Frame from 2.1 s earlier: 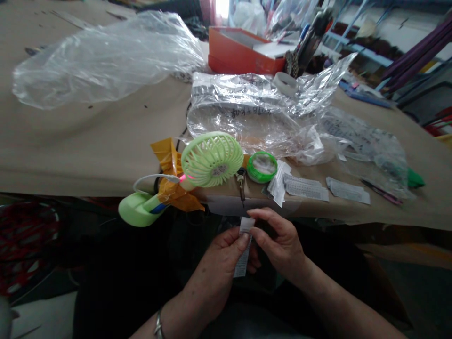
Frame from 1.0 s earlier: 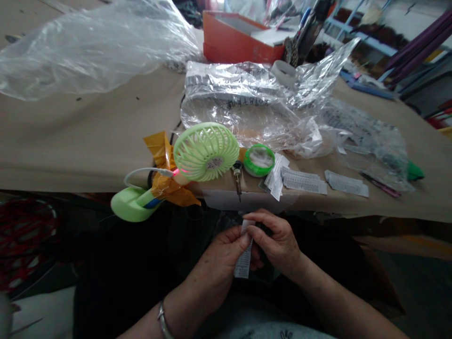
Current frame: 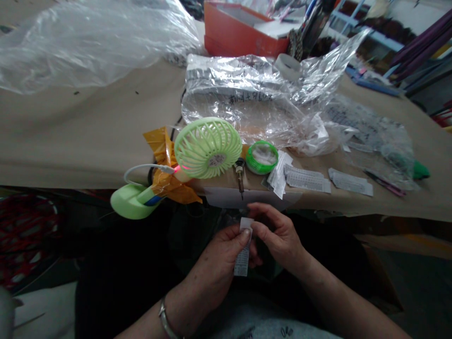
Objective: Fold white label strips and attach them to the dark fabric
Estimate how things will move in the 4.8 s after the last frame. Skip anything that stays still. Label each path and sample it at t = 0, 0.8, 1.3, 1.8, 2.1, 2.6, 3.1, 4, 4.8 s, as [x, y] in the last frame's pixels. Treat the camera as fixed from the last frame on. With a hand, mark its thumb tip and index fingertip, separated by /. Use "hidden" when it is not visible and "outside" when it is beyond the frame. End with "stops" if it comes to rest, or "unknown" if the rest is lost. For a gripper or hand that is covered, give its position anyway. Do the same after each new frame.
white label strip bundle: [243, 248] [243, 243] [244, 240] [243, 241] [243, 241] [243, 242] [242, 218] [242, 205] hidden
left hand: [252, 229]/[257, 241] [256, 231]/[257, 246] [255, 231]/[257, 251] [255, 230]/[257, 249] [252, 229]/[257, 248] [251, 229]/[257, 246] [240, 220]/[245, 220] [235, 204]/[242, 207] [230, 218]/[233, 211]
right hand: [254, 226]/[248, 212] [253, 227]/[253, 226] [250, 224]/[254, 229] [250, 222]/[253, 228] [250, 223]/[253, 224] [250, 222]/[251, 227] [248, 216]/[250, 221] [247, 202]/[247, 208] [277, 183]/[268, 174]

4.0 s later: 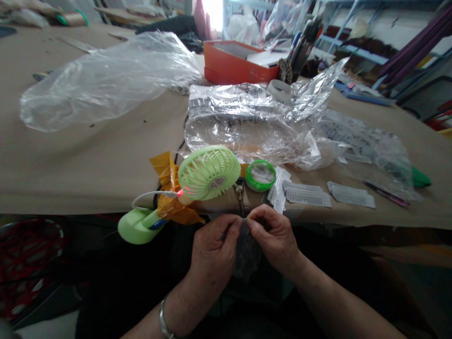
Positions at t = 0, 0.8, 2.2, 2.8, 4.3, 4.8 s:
white label strip: hidden hidden [283, 235] [279, 244] hidden [279, 253]
short white label strip: hidden hidden hidden hidden [352, 194] [280, 272]
left hand: [237, 224]/[244, 227] [233, 238]/[236, 230] [286, 223]/[289, 226] [291, 231]/[289, 234] unknown
right hand: [248, 222]/[249, 227] [276, 203]/[267, 195] [297, 256]/[288, 259] [310, 210]/[302, 205] [350, 212]/[343, 202] [283, 267]/[279, 272]

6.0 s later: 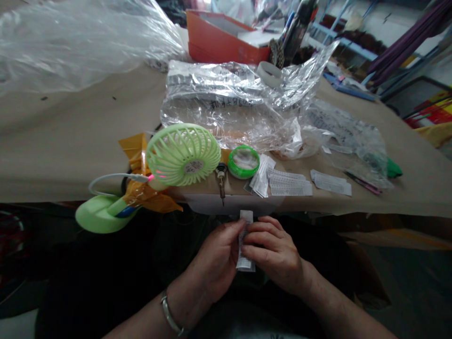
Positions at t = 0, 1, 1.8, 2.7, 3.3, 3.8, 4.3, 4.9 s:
white label strip: [245, 241] [247, 258] [237, 252] [222, 217] [222, 211] [223, 211] hidden hidden
white printed label strip: [244, 245] [247, 258] [237, 252] hidden hidden hidden hidden hidden
white label strip: hidden hidden hidden hidden hidden hidden [258, 180] [262, 201]
left hand: [253, 225]/[257, 228] [258, 239]/[261, 260] [249, 234]/[251, 249] [221, 219]/[227, 219] [218, 213]/[226, 215] [220, 214]/[227, 218] [223, 228]/[226, 221] [258, 209]/[266, 216]
right hand: [250, 250]/[243, 254] [257, 248]/[242, 229] [248, 232]/[245, 219] [227, 215]/[227, 221] [228, 210]/[228, 216] [228, 213]/[227, 216] [265, 203]/[261, 189] [267, 221]/[261, 224]

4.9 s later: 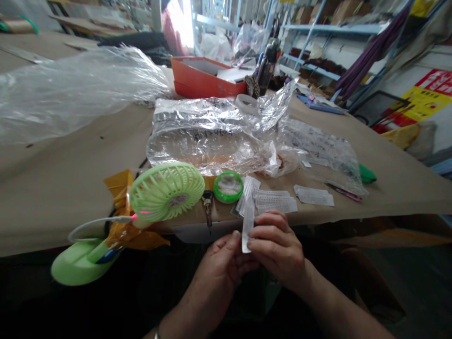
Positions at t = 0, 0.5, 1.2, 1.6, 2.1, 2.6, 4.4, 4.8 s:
white label strip: [248, 226] [249, 257] [262, 265] [260, 267] [261, 268] [260, 279] [230, 322] [223, 330]
white printed label strip: hidden [274, 203] [257, 277] [259, 271] [262, 269] [260, 286] hidden hidden
short white label strip: hidden hidden hidden hidden [315, 197] [267, 255] hidden hidden
left hand: [245, 234]/[254, 241] [258, 237]/[260, 241] [268, 246]/[273, 248] [271, 248]/[273, 251] [271, 249]/[269, 255] [269, 253]/[272, 257] [235, 326]/outside [229, 325]/[233, 332]
right hand: [254, 246]/[250, 250] [279, 219]/[272, 211] [264, 274]/[259, 280] [278, 262]/[270, 259] [315, 214]/[310, 203] [279, 251]/[272, 256] unknown

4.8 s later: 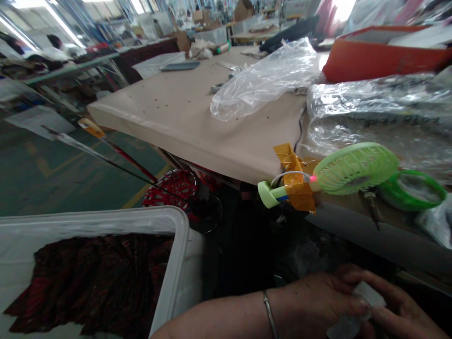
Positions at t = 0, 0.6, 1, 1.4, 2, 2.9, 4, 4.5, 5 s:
white label strip: [357, 311] [361, 302] [375, 308] [392, 324] [378, 307] [365, 290] [372, 234] [373, 228] [372, 224]
left hand: [357, 312]/[373, 323] [382, 290]/[387, 311] [395, 293]/[400, 318] [417, 313]/outside [399, 295]/[403, 316] [377, 278]/[384, 303] [368, 232]/[374, 241] [367, 228]/[372, 236] [364, 222]/[370, 232]

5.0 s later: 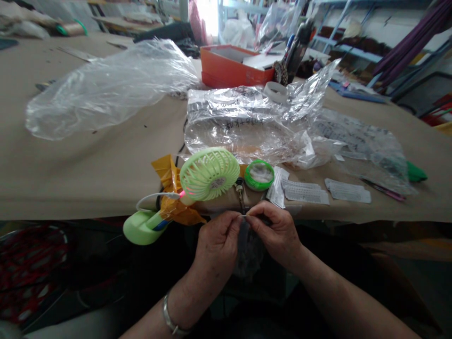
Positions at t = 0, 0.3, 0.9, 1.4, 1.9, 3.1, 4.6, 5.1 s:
white label strip: hidden hidden hidden [276, 192] [288, 201] [290, 250] hidden [296, 265]
white printed label strip: hidden hidden hidden hidden hidden [308, 214] hidden [294, 267]
short white label strip: hidden hidden hidden hidden hidden hidden [348, 196] [344, 226]
left hand: [239, 220]/[245, 226] [241, 230]/[248, 235] [237, 243]/[242, 237] [251, 251]/[254, 250] [284, 228]/[289, 234] [295, 232]/[300, 235] unknown
right hand: [248, 218]/[247, 222] [249, 229]/[249, 230] [264, 186]/[262, 172] [283, 216]/[278, 203] [295, 217]/[288, 219] [316, 223]/[310, 226] [352, 211]/[345, 198] [344, 228]/[341, 226]

